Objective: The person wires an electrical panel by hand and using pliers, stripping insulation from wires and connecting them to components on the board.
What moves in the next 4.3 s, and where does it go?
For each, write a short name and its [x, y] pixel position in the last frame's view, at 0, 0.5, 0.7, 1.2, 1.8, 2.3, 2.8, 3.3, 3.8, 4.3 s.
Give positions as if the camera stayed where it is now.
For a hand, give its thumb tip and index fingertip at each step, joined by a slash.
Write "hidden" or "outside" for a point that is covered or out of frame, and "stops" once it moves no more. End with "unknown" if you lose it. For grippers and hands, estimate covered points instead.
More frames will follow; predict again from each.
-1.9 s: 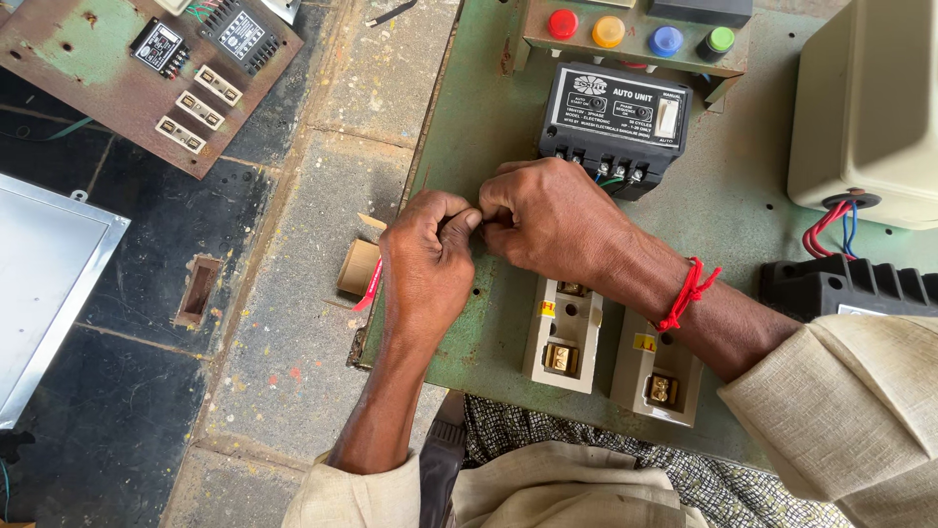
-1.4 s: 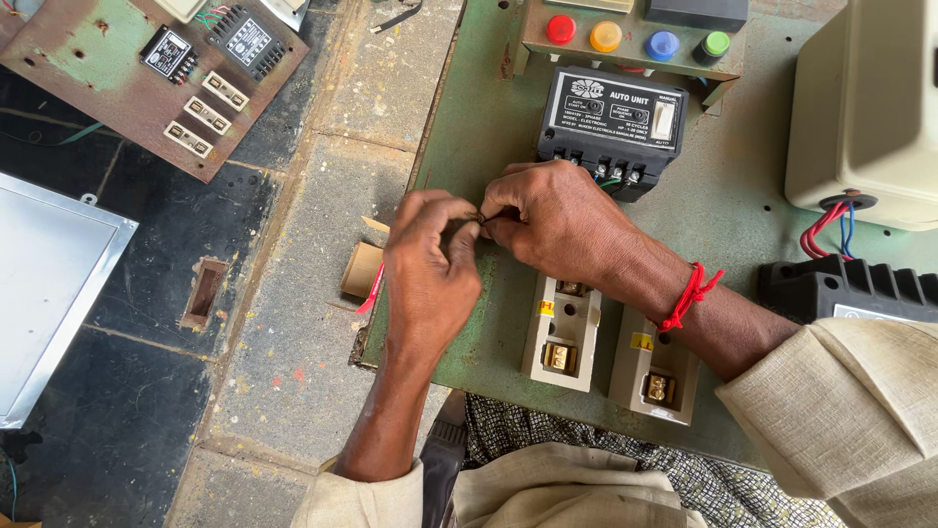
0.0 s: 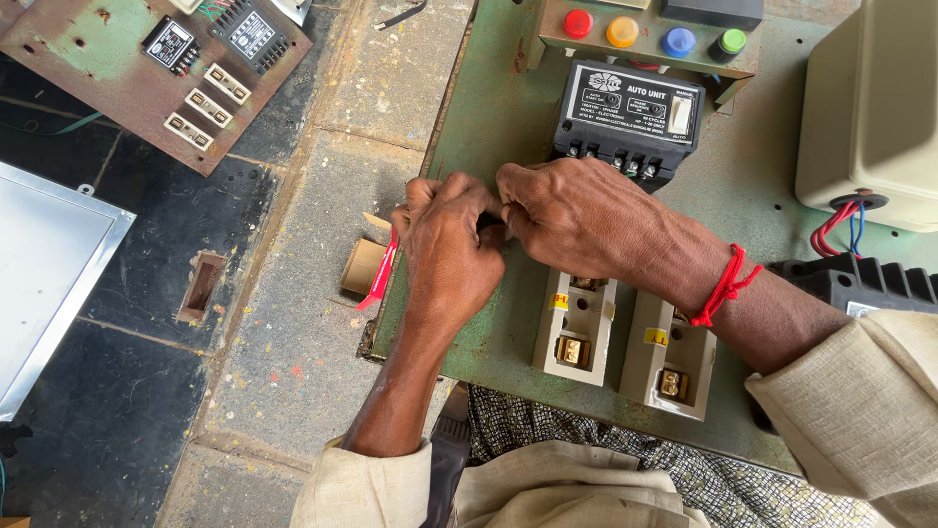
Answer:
left hand: [494, 234]/[499, 222] [490, 232]/[500, 227] [492, 226]/[504, 220] [495, 221]/[499, 214] [499, 228]/[502, 209] [500, 217]/[506, 211] [495, 207]/[498, 203] [495, 217]/[498, 206] [486, 203]/[500, 195] [483, 214]/[493, 206]
right hand: [517, 212]/[537, 212] [528, 211]/[533, 228] [532, 208]/[528, 218] [533, 226]/[523, 206] [525, 210]/[548, 226] [544, 216]/[533, 207] [516, 216]/[522, 211] [522, 200]/[538, 216] [518, 209]/[521, 190] [523, 213]/[524, 220]

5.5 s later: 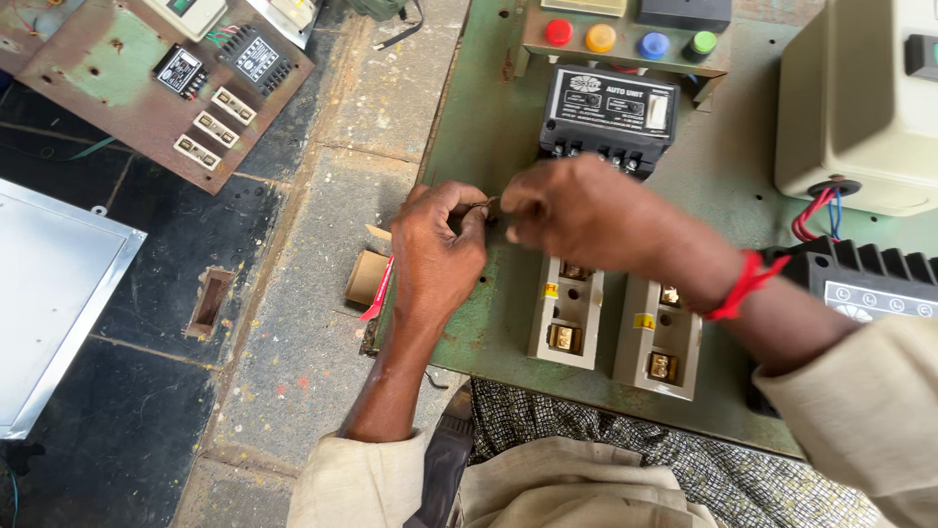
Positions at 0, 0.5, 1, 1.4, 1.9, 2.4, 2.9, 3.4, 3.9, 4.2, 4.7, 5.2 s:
left hand: [476, 209]/[483, 198] [475, 219]/[473, 218] [473, 220]/[477, 219] [483, 229]/[480, 230] [489, 210]/[490, 204] [486, 205]/[487, 209] [489, 206]/[488, 207] [482, 214]/[494, 206] [489, 195]/[500, 196] [483, 199]/[494, 201] [472, 217]/[478, 202] [478, 222]/[488, 190]
right hand: [512, 226]/[520, 214] [499, 220]/[502, 207] [501, 219]/[511, 216] [514, 196]/[524, 194] [546, 179]/[511, 168] [631, 153]/[627, 127] [597, 192]/[626, 121] [598, 191]/[640, 105] [598, 193]/[642, 109] [594, 193]/[639, 111] [600, 196]/[642, 111] [618, 192]/[640, 154]

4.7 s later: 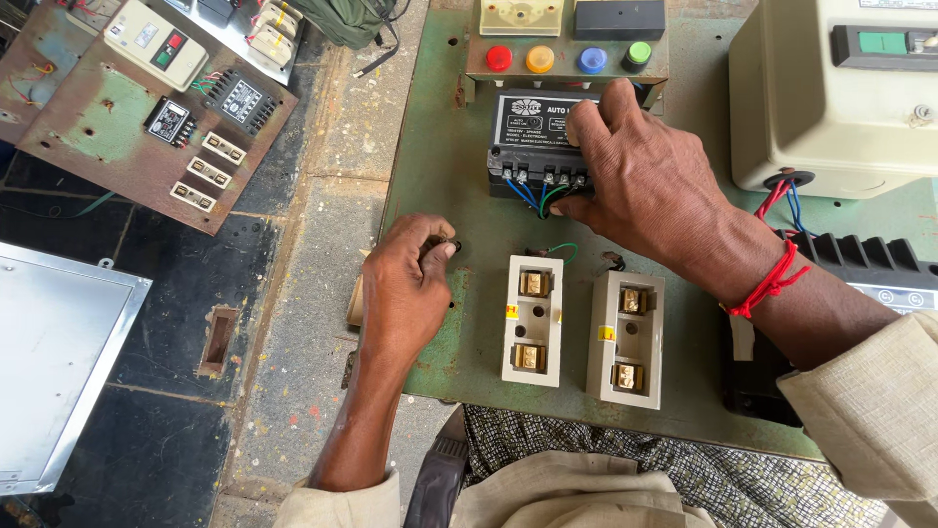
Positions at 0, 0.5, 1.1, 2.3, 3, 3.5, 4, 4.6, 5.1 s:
green wire: [564, 246] [564, 246] [554, 214] [554, 191] [535, 203] [497, 176] [552, 163] stops
dark blue wire: [616, 261] [616, 261] [616, 261] [616, 261] [616, 261] [610, 269] [616, 247] [610, 238] [619, 253]
left hand: [443, 247]/[446, 232] [444, 253]/[448, 223] [509, 249]/[517, 229] [520, 252]/[539, 232] [529, 231]/[526, 232] [506, 221]/[505, 219] [595, 256]/[600, 198] [592, 240]/[596, 219] [586, 244]/[594, 225]
right hand: [562, 213]/[587, 129] [573, 210]/[588, 171] [569, 162]/[572, 167] [579, 108]/[563, 137] [572, 155]/[548, 156] [587, 262]/[587, 255] [615, 225]/[605, 233] [603, 259]/[606, 249] [625, 248]/[631, 255]

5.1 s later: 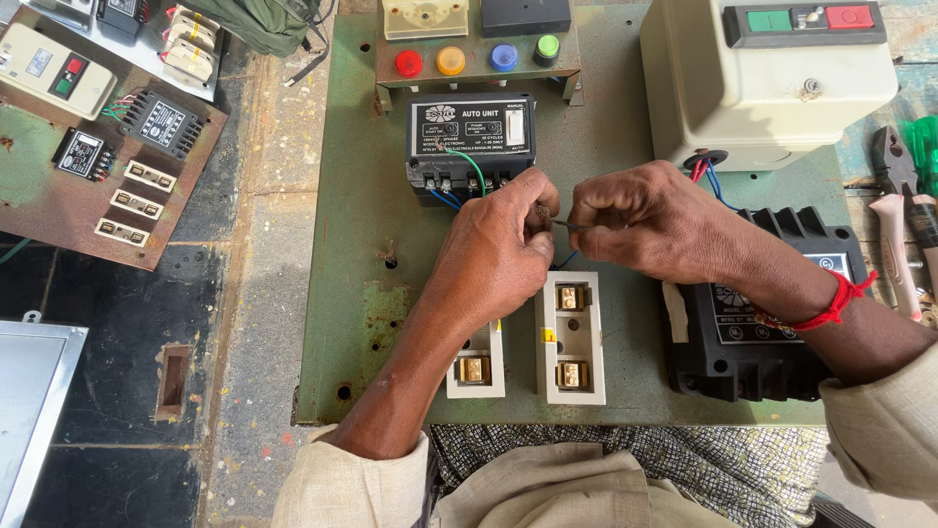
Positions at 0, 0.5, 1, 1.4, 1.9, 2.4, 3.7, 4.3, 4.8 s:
dark blue wire: [564, 252] [573, 259] [573, 258] [575, 257] [578, 257] [570, 266] [581, 257] [575, 263] [583, 257]
left hand: [539, 242]/[545, 222] [552, 240]/[550, 227] [558, 234]/[551, 224] [552, 213]/[531, 238] [554, 235]/[562, 213] [542, 203]/[529, 222] [535, 232]/[561, 191] [539, 217]/[521, 238] [550, 224]/[543, 220]
right hand: [580, 242]/[586, 248] [572, 232]/[571, 246] [575, 225]/[572, 239] [572, 232]/[572, 234] [575, 223]/[573, 236] [564, 250]/[564, 246] [575, 224]/[571, 225] [573, 246]/[568, 239] [580, 221]/[575, 230]

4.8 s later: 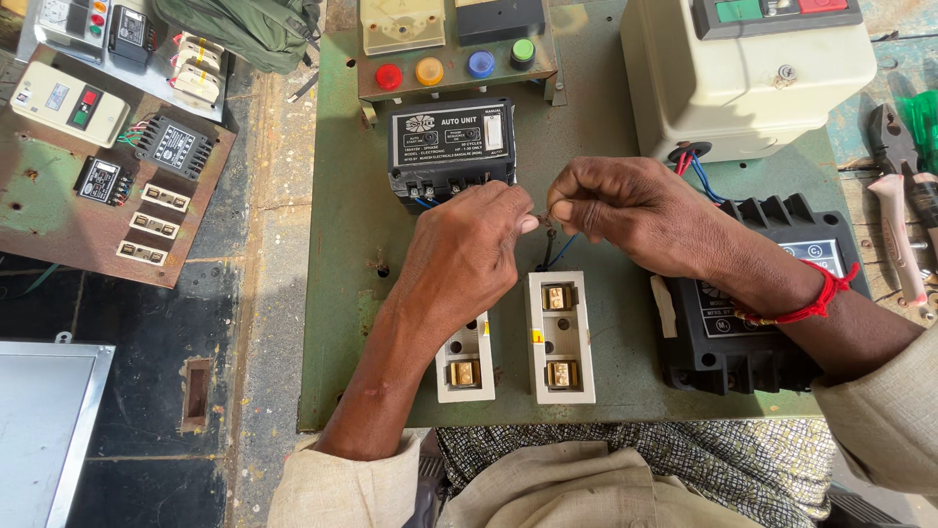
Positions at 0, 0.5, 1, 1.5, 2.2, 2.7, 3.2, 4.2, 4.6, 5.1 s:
green wire: [451, 174] [451, 174] [451, 174] [451, 174] [451, 174] [451, 174] [451, 174] [451, 174] [451, 174] [495, 230]
dark blue wire: [563, 249] [566, 261] [559, 254] [542, 261] [555, 211] [550, 219] [568, 226] [539, 252] [552, 239] [537, 239]
left hand: [528, 218]/[520, 215] [530, 218]/[509, 235] [533, 235]/[527, 220] [520, 230]/[531, 200] [560, 233]/[556, 241] [556, 237]/[559, 232] [536, 241]/[521, 242] [502, 270]/[488, 251] [426, 250]/[443, 242] [498, 265]/[487, 246]
right hand: [559, 213]/[557, 222] [558, 237]/[556, 247] [558, 221]/[551, 236] [558, 269]/[564, 293] [568, 165]/[561, 176] [547, 219]/[543, 209] [590, 184]/[620, 207] [572, 210]/[587, 220] [591, 187]/[605, 205] [567, 190]/[594, 198]

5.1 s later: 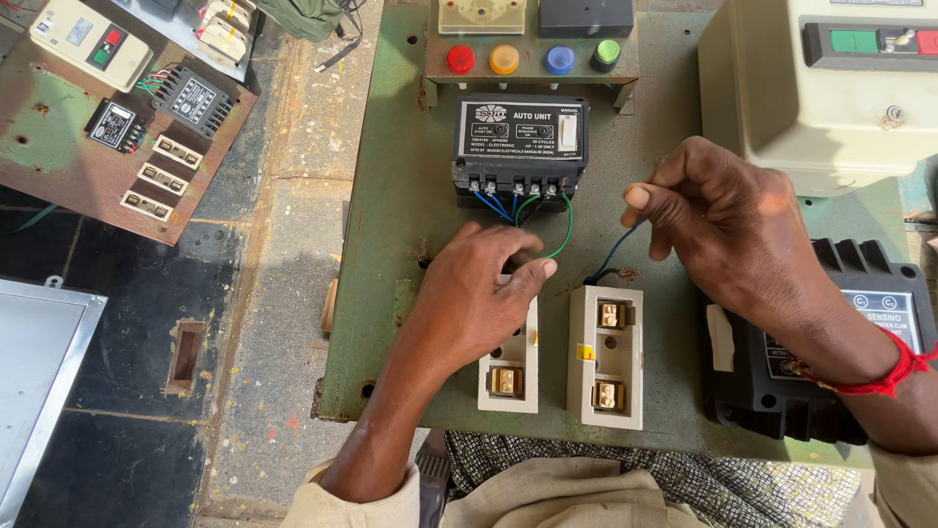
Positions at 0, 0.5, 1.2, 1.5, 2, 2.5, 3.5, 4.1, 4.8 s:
green metal electrical panel board: [611, 239] [611, 239] [611, 239] [611, 239] [611, 239] [611, 239] [611, 239] [671, 196] outside
green wire: [567, 230] [505, 201] [563, 216] [563, 216] [563, 216] [563, 216] [563, 216] [563, 216] hidden
dark blue wire: [619, 245] [617, 247] [612, 263] [595, 259] stops
left hand: [546, 267]/[534, 246] [518, 238]/[522, 232] [511, 253]/[519, 226] [440, 260]/[417, 207] [435, 244]/[438, 234] [565, 390]/[532, 305] [550, 392]/[534, 322] [626, 419]/[611, 385] unknown
right hand: [637, 199]/[660, 211] [641, 208]/[657, 221] [634, 223]/[622, 191] [622, 206]/[618, 177] [567, 254]/[580, 210] [574, 387]/[591, 286] [596, 371]/[578, 338] [714, 404]/[701, 359] outside

